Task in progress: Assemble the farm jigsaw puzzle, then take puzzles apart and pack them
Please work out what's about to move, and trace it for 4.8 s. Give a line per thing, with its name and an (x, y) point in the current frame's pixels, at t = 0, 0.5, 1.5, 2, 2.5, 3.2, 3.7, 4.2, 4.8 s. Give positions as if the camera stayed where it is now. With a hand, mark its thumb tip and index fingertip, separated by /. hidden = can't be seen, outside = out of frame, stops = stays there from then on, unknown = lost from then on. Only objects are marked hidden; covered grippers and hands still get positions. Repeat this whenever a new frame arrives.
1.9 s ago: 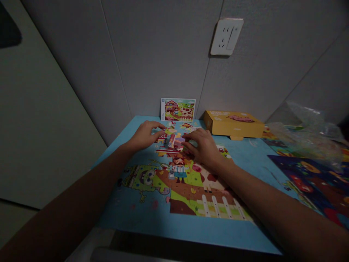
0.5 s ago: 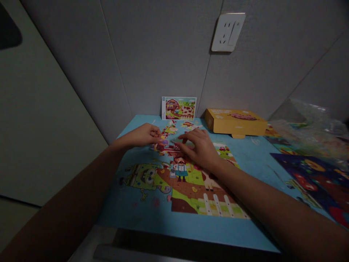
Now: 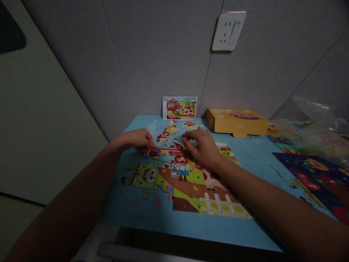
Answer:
red barn puzzle piece with purple and yellow patch: (152, 152) (149, 150) (153, 150) (152, 150) (149, 149) (146, 147) stops
red barn door puzzle piece: (181, 143) (180, 144) (181, 144) (181, 143) (191, 134) (190, 135) (191, 135) (181, 122) (171, 130)
red puzzle piece with white crossed window: (163, 136) (163, 136) (163, 136) (163, 136) (163, 136) (155, 129) (155, 130) (168, 129) (167, 131)
left hand: (159, 150)/(150, 151) (158, 148)/(149, 147) (155, 159)/(154, 151) (153, 161)/(151, 153) (165, 139)/(159, 129) (157, 132)/(153, 127) (154, 132)/(159, 127) (157, 133)/(164, 131) (162, 135)/(165, 132)
right hand: (185, 140)/(182, 139) (185, 140)/(183, 139) (187, 140)/(183, 141) (186, 141)/(183, 141) (201, 136)/(201, 133) (195, 138)/(194, 137) (191, 138)/(191, 134) (182, 125)/(182, 126) (171, 133)/(170, 130)

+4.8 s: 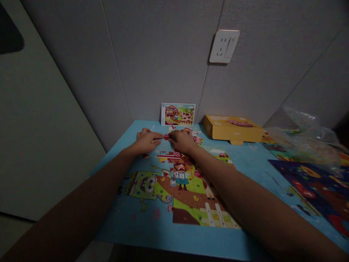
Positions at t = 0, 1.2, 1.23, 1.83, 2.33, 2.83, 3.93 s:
red barn puzzle piece with purple and yellow patch: (145, 156) (150, 154) (150, 155) (146, 153) (143, 154) (151, 151) (162, 155)
red barn door puzzle piece: (170, 137) (161, 154) (161, 155) (158, 155) (154, 154) (155, 155) (168, 162)
red puzzle piece with white crossed window: (165, 137) (156, 139) stops
left hand: (161, 141)/(164, 138) (155, 154)/(151, 156) (154, 154)/(150, 156) (147, 162)/(148, 150) (138, 161)/(142, 149) (153, 160)/(154, 151) (166, 166)/(167, 161)
right hand: (170, 139)/(169, 136) (173, 155)/(160, 156) (172, 156)/(159, 157) (171, 158)/(156, 158) (169, 159)/(156, 157) (173, 158)/(159, 144) (178, 149)/(167, 139)

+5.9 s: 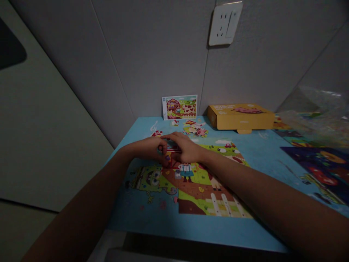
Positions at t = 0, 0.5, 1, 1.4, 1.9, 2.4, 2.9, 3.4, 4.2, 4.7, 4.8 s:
red barn puzzle piece with purple and yellow patch: (162, 151) (142, 148) (147, 149) (156, 147) (158, 148) (153, 148) (149, 148) hidden hidden hidden hidden
red puzzle piece with white crossed window: (157, 134) (157, 134) (157, 134) (157, 134) (157, 134) (157, 133) (156, 133) (159, 147) (157, 147) stops
left hand: (166, 164)/(164, 157) (144, 148)/(138, 140) (146, 155)/(143, 145) (157, 154)/(154, 143) (159, 154)/(155, 146) (156, 140)/(154, 131) (160, 138)/(158, 128) (160, 148)/(160, 147) (155, 153)/(160, 148) stops
right hand: (175, 156)/(162, 139) (176, 154)/(163, 138) (179, 150)/(165, 139) (178, 149)/(166, 140) (179, 149)/(166, 139) (183, 141)/(173, 136) stops

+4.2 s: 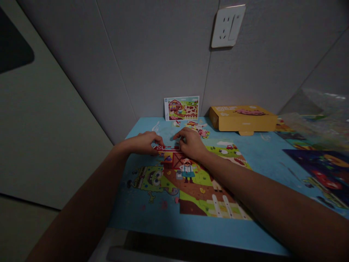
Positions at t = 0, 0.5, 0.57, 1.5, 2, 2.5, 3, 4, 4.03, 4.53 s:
red barn puzzle piece with purple and yellow patch: hidden hidden hidden hidden (146, 144) (156, 156) stops
left hand: (157, 153)/(162, 148) (155, 153)/(162, 149) (155, 153)/(162, 149) (153, 149)/(155, 141) (146, 150)/(142, 142) (156, 166)/(151, 158) (156, 159)/(156, 157) (157, 167)/(151, 160) stops
right hand: (183, 141)/(174, 140) (183, 142)/(174, 140) (183, 141)/(174, 139) (172, 154)/(162, 158) (180, 143)/(170, 143) (179, 143)/(170, 143) (178, 143)/(170, 144) (172, 158)/(162, 161) (172, 158)/(163, 161) (170, 160)/(158, 154)

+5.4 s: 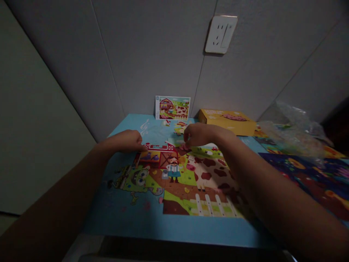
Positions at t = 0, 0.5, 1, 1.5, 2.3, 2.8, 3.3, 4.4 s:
pink pig puzzle piece: (185, 148) (180, 148) (176, 149) (167, 138) (153, 128) (152, 132) (155, 132) (160, 133)
dark brown and pink puzzle piece: hidden hidden hidden hidden hidden hidden (182, 126) (193, 135)
left hand: (146, 150)/(135, 150) (149, 144)/(138, 146) (158, 147)/(144, 147) (161, 145)/(160, 139) (153, 127)/(148, 131) (155, 132)/(149, 134) (152, 133)/(148, 135) (154, 130)/(152, 135)

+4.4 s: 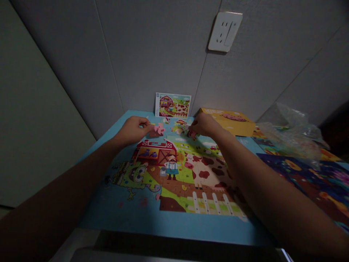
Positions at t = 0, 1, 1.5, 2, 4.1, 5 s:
pink pig puzzle piece: (159, 130) (170, 155) (172, 149) hidden hidden hidden
dark brown and pink puzzle piece: (192, 134) (185, 142) (168, 143) (145, 194) (145, 202) hidden
left hand: (153, 127)/(151, 132) (166, 148)/(163, 152) (167, 154)/(173, 141) (168, 154)/(175, 142) (167, 156)/(174, 150) (168, 155)/(174, 151)
right hand: (190, 128)/(192, 130) (186, 138)/(188, 138) (180, 141)/(180, 141) (151, 189)/(149, 189) (152, 202)/(154, 189) unknown

